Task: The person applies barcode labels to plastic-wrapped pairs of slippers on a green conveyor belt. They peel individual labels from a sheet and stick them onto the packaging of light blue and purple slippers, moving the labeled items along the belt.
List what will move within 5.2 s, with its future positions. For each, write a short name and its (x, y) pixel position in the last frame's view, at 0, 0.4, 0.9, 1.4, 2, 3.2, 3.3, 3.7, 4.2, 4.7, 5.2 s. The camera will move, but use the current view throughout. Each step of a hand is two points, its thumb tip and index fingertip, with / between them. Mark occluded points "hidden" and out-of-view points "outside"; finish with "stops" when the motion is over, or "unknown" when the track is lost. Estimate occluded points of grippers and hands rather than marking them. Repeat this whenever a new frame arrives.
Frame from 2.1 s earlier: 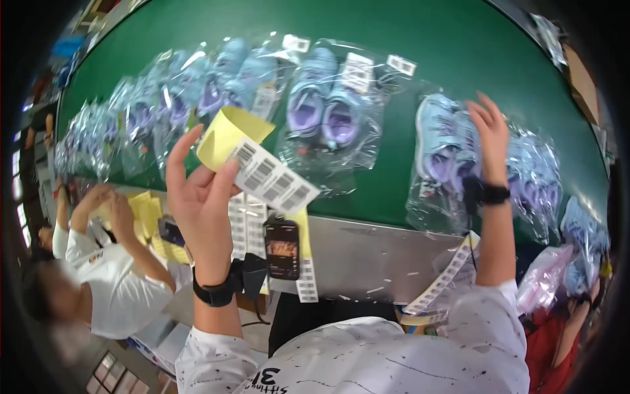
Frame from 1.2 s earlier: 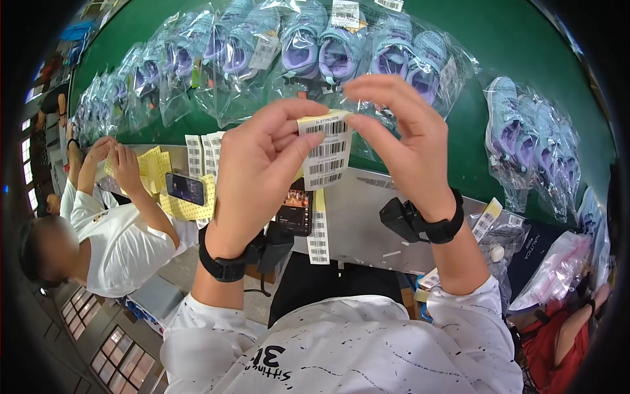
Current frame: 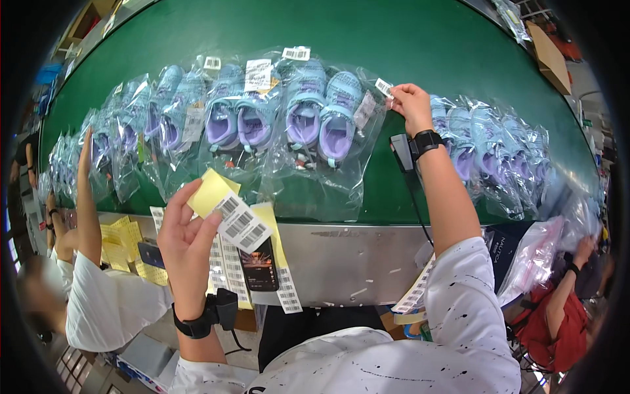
barcode label strip with yellow backing: (230, 210) (202, 207) (225, 207) (264, 223) (253, 205) (292, 198) (300, 199) (299, 208) (391, 211) stops
bagged pair of blue slippers: (453, 138) (453, 138) (392, 125) (364, 108) stops
bagged pair of blue slippers: (492, 146) (492, 146) (492, 146) (492, 146) (492, 146) (492, 146) (492, 146) (472, 140) (434, 124) stops
white barcode label: hidden hidden hidden hidden (307, 220) (394, 68) (401, 71) (401, 71) hidden hidden hidden
left hand: (216, 215)/(198, 181) (190, 209)/(164, 174) (211, 205)/(202, 178) (258, 215)/(261, 189) (245, 221)/(232, 181) (286, 207)/(266, 166) (293, 209)/(276, 166) (293, 217)/(285, 189) (380, 216)/(382, 195) (388, 230)/(386, 191) (385, 226)/(383, 189)
right hand: (392, 88)/(392, 89) (417, 91)/(431, 71) (405, 137)/(418, 112) (282, 206)/(279, 190) (325, 193)/(332, 189) (383, 74)/(395, 70) (410, 67)/(418, 65) (474, 151)/(481, 140) (408, 206)/(412, 195) (419, 218)/(426, 215) (453, 93)/(453, 98)

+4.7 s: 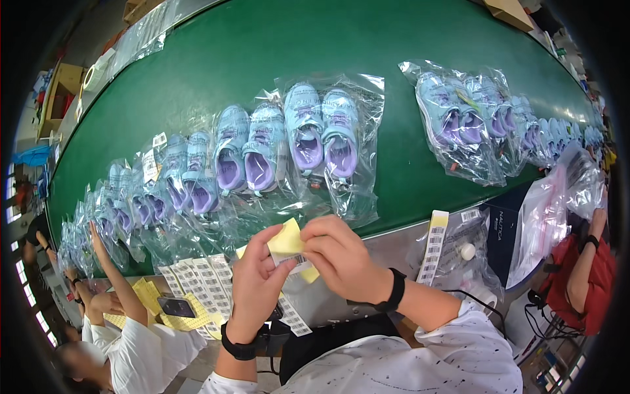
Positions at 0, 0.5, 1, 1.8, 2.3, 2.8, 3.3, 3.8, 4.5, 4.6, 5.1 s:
barcode label strip with yellow backing: (286, 246) (298, 241) (302, 233) (333, 234) (359, 214) (316, 213) (304, 233) (318, 224) (319, 219) (316, 221) (314, 225)
white barcode label: hidden hidden hidden hidden hidden hidden hidden hidden (506, 131) (474, 106) (423, 99)
left hand: (292, 263)/(281, 227) (293, 259)/(282, 224) (299, 254)/(284, 220) (339, 245)/(339, 228) (355, 217)/(354, 202) (314, 212)/(310, 194) (302, 233)/(295, 211) (322, 228)/(312, 202) (331, 241)/(322, 211) (330, 244)/(321, 216) (330, 247)/(318, 219)
right hand: (308, 248)/(311, 244) (371, 78)/(375, 83) (385, 84)/(391, 71) (371, 195)/(373, 178) (383, 206)/(386, 199) (335, 200)/(333, 194) (322, 218)/(324, 213) (335, 210)/(342, 206) (444, 94)/(442, 97) (430, 87)/(429, 89) (400, 90)/(402, 89)

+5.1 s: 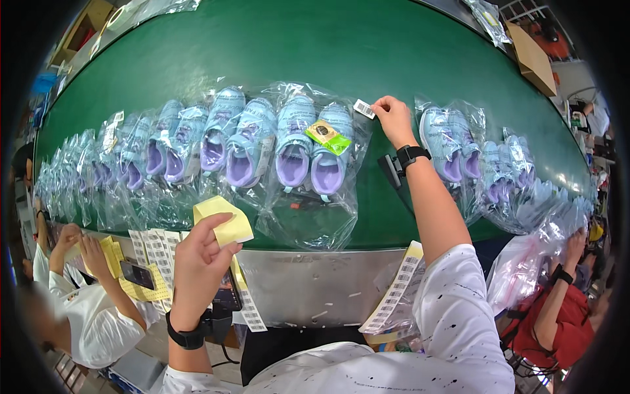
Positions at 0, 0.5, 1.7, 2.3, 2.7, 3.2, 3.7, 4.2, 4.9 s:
barcode label strip with yellow backing: (224, 221) (205, 318) hidden hidden hidden hidden hidden hidden hidden
long barcode label strip with yellow backing: hidden hidden (154, 228) (150, 191) (150, 257) (264, 341) (314, 313) (344, 293) (330, 278)
white barcode label: (365, 108) (325, 109) stops
left hand: (235, 247)/(230, 216) (193, 341)/(196, 339) (173, 304)/(177, 298) (175, 302)/(177, 299) (178, 315)/(183, 315) (252, 336)/(246, 308) (314, 301)/(319, 285) (341, 276)/(343, 260) (321, 268)/(318, 240)
right hand: (373, 107)/(376, 106) (410, 90)/(410, 79) (148, 213)/(151, 210) (123, 149)/(131, 139) (157, 279)/(155, 266) (271, 325)/(276, 312) (336, 297)/(338, 291) (363, 274)/(368, 271) (355, 253)/(360, 249)

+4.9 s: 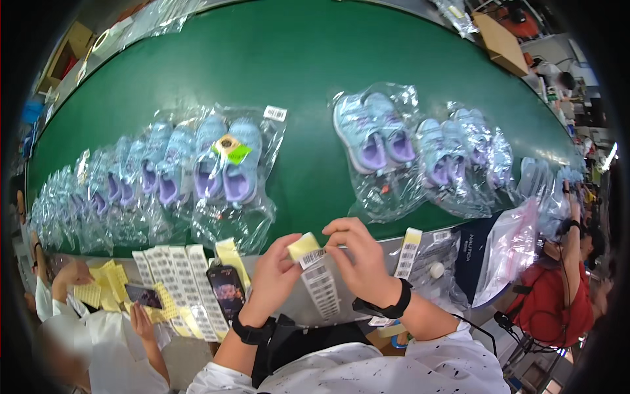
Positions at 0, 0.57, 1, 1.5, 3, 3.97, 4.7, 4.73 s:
long barcode label strip with yellow backing: (316, 273) (338, 271) (349, 266) (349, 274) (341, 265) (347, 261) (361, 256) (361, 256)
bagged pair of blue slippers: (375, 135) (375, 135) (375, 135) (372, 138) (267, 138) stops
white barcode label: hidden (410, 89) (404, 92) (315, 93) stops
left hand: (307, 265)/(300, 239) (329, 263)/(320, 239) (342, 260)/(336, 236) (340, 272)/(333, 240) (337, 258)/(332, 243) (342, 261)/(329, 235) (356, 258)/(345, 232) (357, 258)/(346, 232)
right hand: (334, 243)/(339, 239) (411, 89)/(413, 90) (403, 92)/(403, 87) (387, 147)/(396, 126) (353, 243)/(351, 236) (380, 121)/(376, 121) (369, 114)/(371, 112) (370, 114)/(372, 112)

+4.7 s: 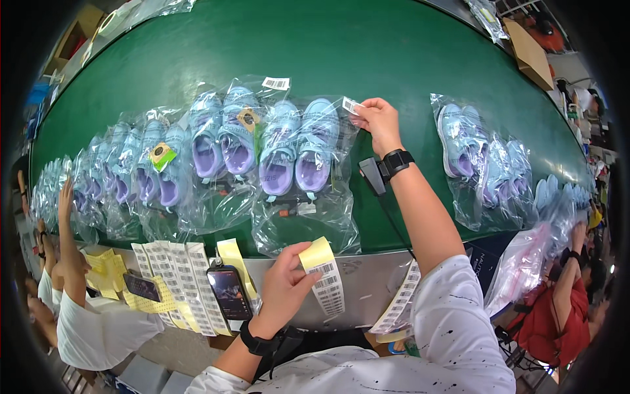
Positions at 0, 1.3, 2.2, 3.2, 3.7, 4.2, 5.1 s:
long barcode label strip with yellow backing: (323, 275) (326, 278) (327, 281) (348, 248) (377, 296) (349, 286) (357, 265)
bagged pair of blue slippers: (463, 143) (463, 143) (463, 143) (328, 156) (309, 140) stops
bagged pair of blue slippers: (506, 172) (506, 172) (506, 172) (478, 174) (403, 156) (373, 162) (373, 162)
white barcode label: (351, 105) (268, 115) stops
white barcode label: hidden hidden (402, 135) (386, 128) hidden hidden hidden
left hand: (318, 277)/(309, 246) (322, 273)/(320, 258) (321, 280)/(314, 255) (352, 207)/(354, 188) (374, 288)/(380, 275) (345, 282)/(345, 268) (361, 277)/(353, 247)
right hand: (355, 106)/(358, 103) (342, 260)/(338, 253) (406, 137)/(404, 135) (490, 160)/(494, 153) (418, 154)/(419, 142) (360, 274)/(358, 268) (416, 260)/(417, 261)

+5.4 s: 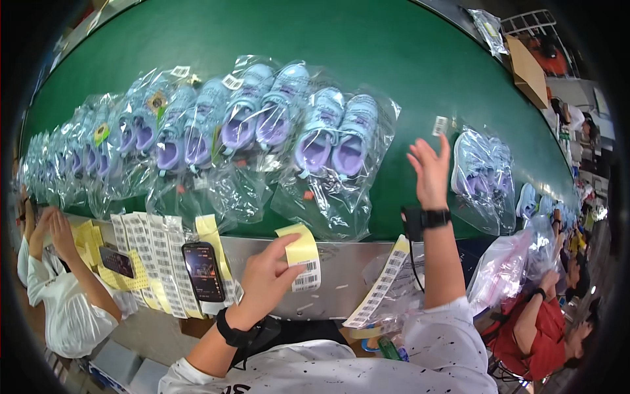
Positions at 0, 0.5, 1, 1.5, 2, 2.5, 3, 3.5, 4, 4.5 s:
long barcode label strip with yellow backing: (301, 257) (310, 258) (322, 254) (328, 270) (321, 249) (321, 262) (316, 252) (319, 260) (326, 261) (339, 260)
bagged pair of blue slippers: (482, 167) (482, 167) (482, 167) (463, 167) (372, 157) stops
white barcode label: (440, 126) (405, 103) (402, 104) (369, 116) hidden hidden hidden hidden hidden hidden
white barcode label: hidden hidden hidden hidden hidden hidden (340, 257) (439, 156) (402, 125) (401, 127)
left hand: (298, 270)/(294, 239) (307, 271)/(304, 241) (320, 267)/(317, 237) (328, 271)/(329, 252) (325, 260)/(328, 243) (318, 259)/(320, 247) (313, 259)/(311, 228) (320, 269)/(316, 252) (321, 268)/(320, 252) (336, 264)/(335, 248)
right hand: (419, 145)/(437, 135) (399, 104)/(397, 105) (388, 108)/(400, 107) (472, 160)/(475, 152) (382, 195)/(383, 185) (335, 255)/(334, 247) (352, 259)/(354, 257) (449, 162)/(445, 158) (410, 124)/(407, 126) (411, 125)/(411, 128)

